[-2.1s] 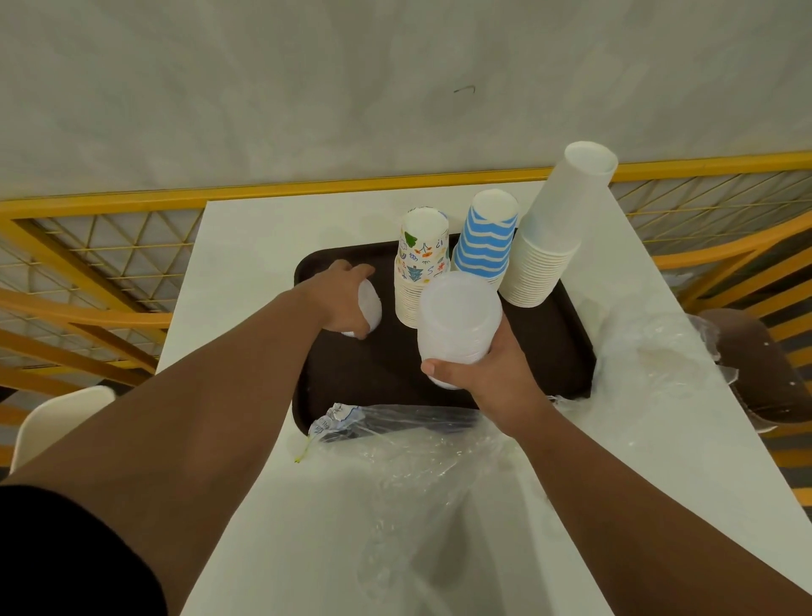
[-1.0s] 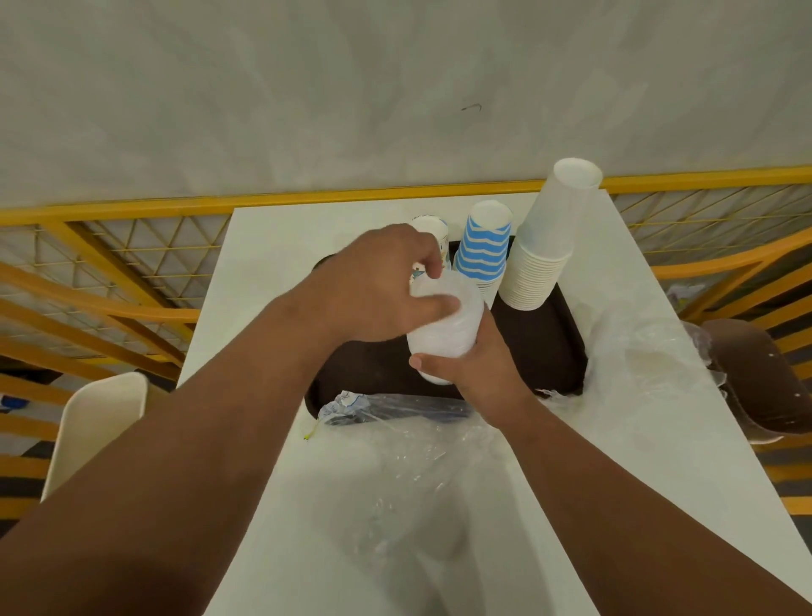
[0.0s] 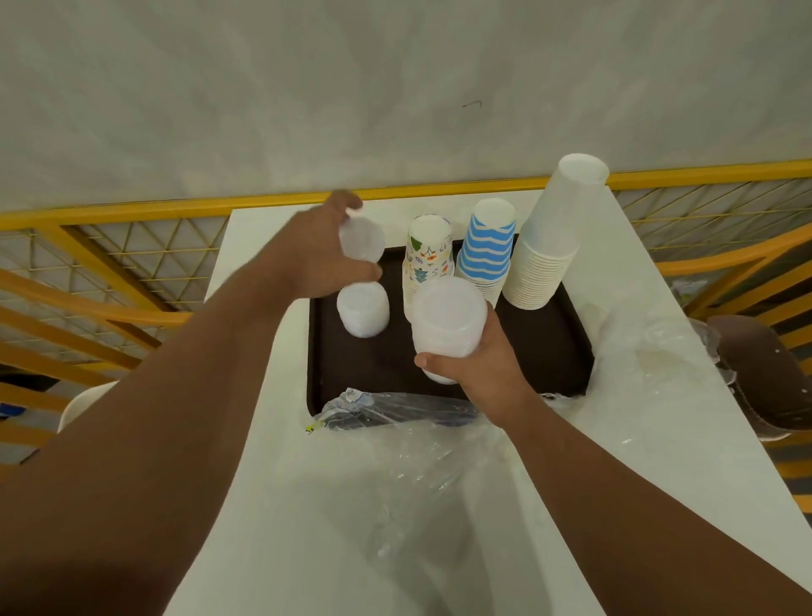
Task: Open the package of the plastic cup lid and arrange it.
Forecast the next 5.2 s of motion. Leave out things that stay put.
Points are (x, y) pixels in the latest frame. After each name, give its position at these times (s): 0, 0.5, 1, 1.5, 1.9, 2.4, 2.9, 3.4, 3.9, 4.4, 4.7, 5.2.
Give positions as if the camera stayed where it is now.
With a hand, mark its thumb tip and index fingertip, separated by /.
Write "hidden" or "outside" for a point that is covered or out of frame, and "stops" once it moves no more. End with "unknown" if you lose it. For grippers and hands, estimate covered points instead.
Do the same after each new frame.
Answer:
translucent plastic lid: (360, 241) (366, 298) (368, 299) (372, 300) (372, 303) (359, 295) (359, 295) hidden hidden hidden hidden hidden
translucent plastic lid: hidden hidden hidden hidden hidden hidden (456, 320) (442, 270) (365, 282) (366, 294) stops
left hand: (381, 270)/(362, 202) (379, 319)/(370, 266) (376, 327)/(374, 270) (374, 332)/(373, 272) (370, 339)/(372, 274) (356, 296)/(358, 255) (466, 353)/(460, 275) (461, 307)/(437, 228) (380, 303)/(363, 250) (377, 314)/(364, 268) (381, 297)/(359, 253) (474, 350)/(465, 275)

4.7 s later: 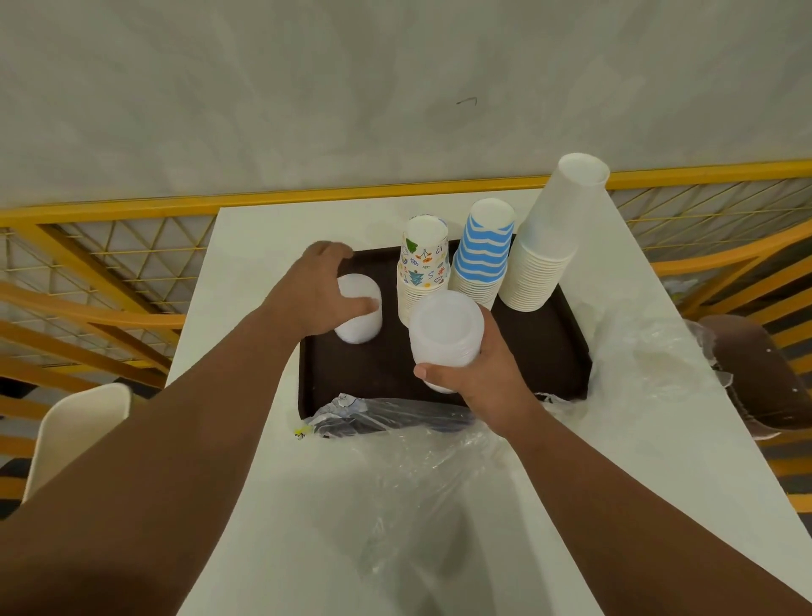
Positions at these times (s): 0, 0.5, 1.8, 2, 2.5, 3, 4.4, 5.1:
stack of translucent plastic lids: (445, 335) (453, 341) (447, 338) (447, 337) (455, 339) (455, 341) (442, 341) (424, 346)
translucent plastic lid: hidden (462, 333) (360, 293) (354, 294) (354, 294) (354, 294) hidden hidden
translucent plastic lid: hidden hidden hidden hidden (455, 330) (454, 323) (351, 287) (351, 287)
left hand: (375, 300)/(352, 255) (473, 358)/(463, 279) (374, 316)/(357, 266) (378, 313)/(351, 252) (471, 358)/(452, 299) (470, 342)/(452, 277) (373, 299)/(352, 248) (446, 367)/(422, 297)
right hand: (413, 371)/(454, 302) (409, 365)/(451, 302) (415, 371)/(456, 303) (415, 372)/(455, 302) (412, 373)/(450, 310) (410, 373)/(447, 307) (411, 372)/(447, 306) (389, 375)/(422, 314)

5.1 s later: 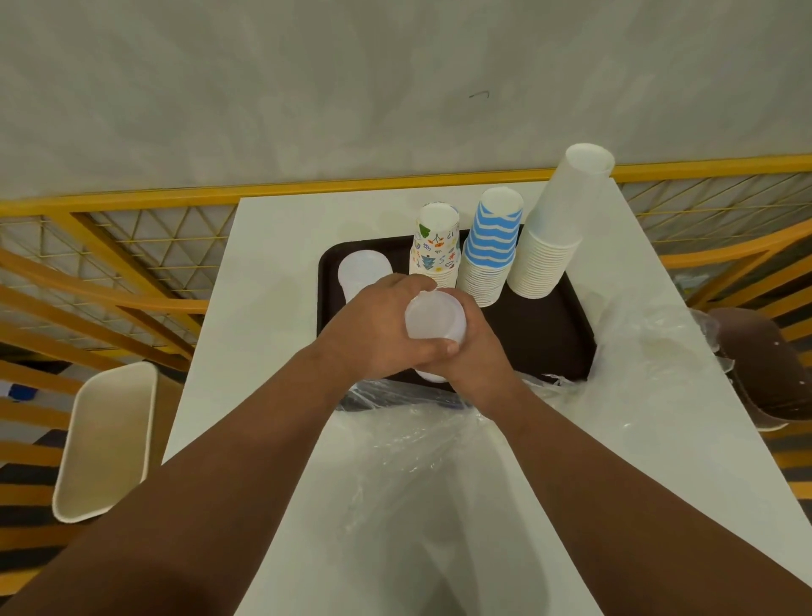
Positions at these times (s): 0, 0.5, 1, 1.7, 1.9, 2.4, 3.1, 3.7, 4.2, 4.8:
stack of translucent plastic lids: (435, 324) (414, 339) (410, 346) (411, 352) (412, 351) (409, 366) (409, 358) stops
translucent plastic lid: (435, 318) (410, 332) (401, 339) (399, 348) (399, 348) (388, 334) (364, 266) stops
left hand: (456, 341)/(434, 278) (437, 351)/(418, 288) (420, 352)/(413, 295) (421, 363)/(412, 301) (420, 364)/(410, 299) (408, 350)/(395, 286) (380, 281)/(370, 236) (391, 276)/(374, 228) (426, 368)/(406, 333) (418, 356)/(399, 315)
right hand: (402, 350)/(434, 294) (379, 362)/(412, 309) (369, 367)/(410, 315) (372, 371)/(407, 322) (369, 367)/(403, 324) (374, 388)/(410, 334) (379, 380)/(420, 327) (379, 380)/(417, 330) (374, 378)/(414, 322) (377, 376)/(412, 325)

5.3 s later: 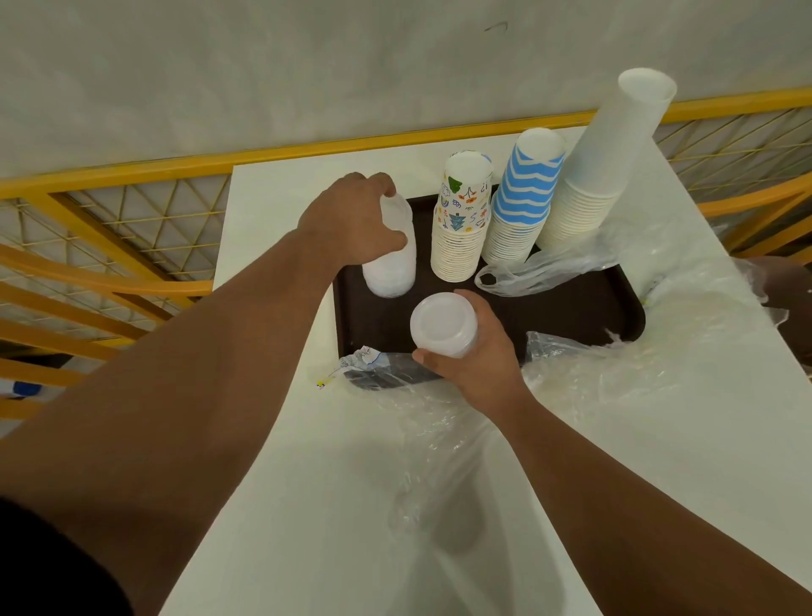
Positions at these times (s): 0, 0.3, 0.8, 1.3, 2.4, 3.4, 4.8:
translucent plastic lid: hidden hidden hidden (436, 311) (388, 206) (383, 225) hidden
translucent plastic lid: hidden hidden hidden hidden hidden (438, 318) (391, 215)
left hand: (404, 237)/(389, 189) (406, 243)/(390, 199) (443, 284)/(423, 273) (424, 308)/(415, 306) (407, 229)/(383, 188) (459, 330)/(433, 314) (402, 243)/(387, 201)

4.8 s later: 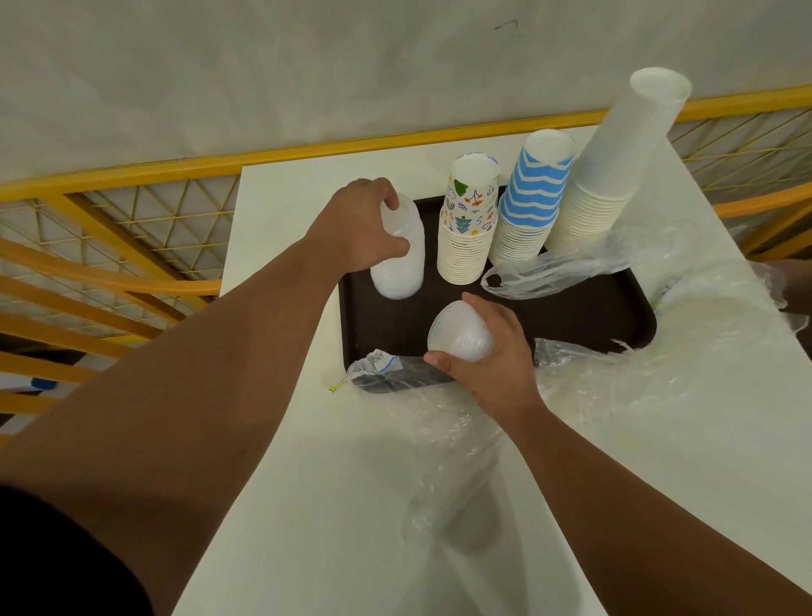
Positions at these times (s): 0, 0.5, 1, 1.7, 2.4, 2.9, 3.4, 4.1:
translucent plastic lid: hidden hidden hidden hidden (430, 324) (397, 223) (392, 215) (382, 216)
left hand: (407, 245)/(392, 203) (417, 248)/(392, 211) (423, 238)/(387, 171) (452, 330)/(444, 330) (442, 322)/(432, 321) (426, 252)/(394, 200) (412, 239)/(398, 180) (456, 268)/(435, 279)

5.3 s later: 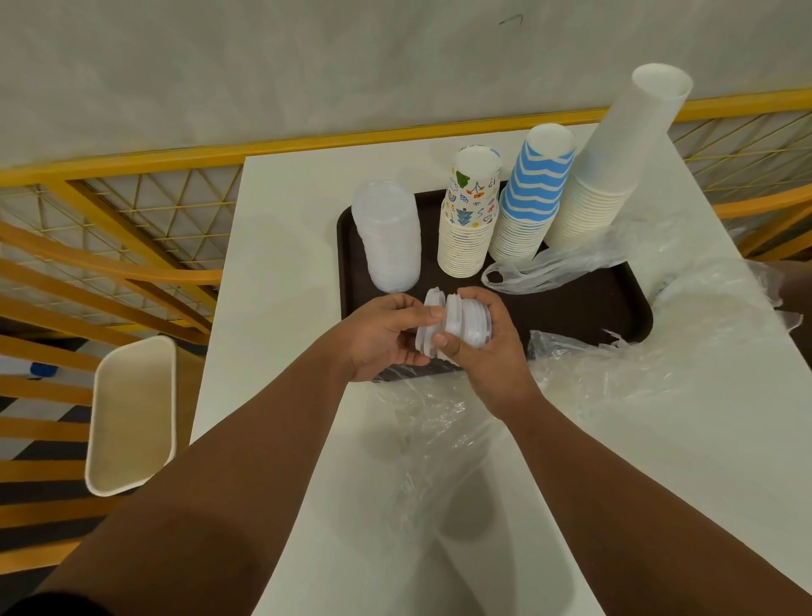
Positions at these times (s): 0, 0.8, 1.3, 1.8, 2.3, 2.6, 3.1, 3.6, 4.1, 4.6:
stack of translucent plastic lids: (468, 324) (471, 320) (472, 322) (469, 321) (467, 319) (472, 323) (472, 324) (474, 325) (468, 326) (449, 325)
translucent plastic lid: (431, 321) (392, 216) (389, 191) (387, 194) (384, 197) (384, 197) hidden hidden hidden hidden
translucent plastic lid: hidden hidden hidden hidden (448, 317) (419, 305) (387, 182) (385, 191) stops
left hand: (444, 312)/(435, 317) (421, 259)/(411, 192) (402, 224)/(408, 166) (441, 193)/(416, 129) (458, 317)/(451, 322) (446, 305)/(419, 288) (391, 213)/(395, 149) (420, 212)/(407, 139) (474, 320)/(463, 331) (454, 312)/(449, 318)
right hand: (426, 334)/(457, 292) (435, 325)/(467, 285) (435, 330)/(466, 289) (431, 329)/(463, 289) (417, 343)/(455, 286) (426, 336)/(462, 289) (430, 331)/(461, 290) (431, 332)/(463, 292) (427, 338)/(455, 290) (417, 343)/(439, 285)

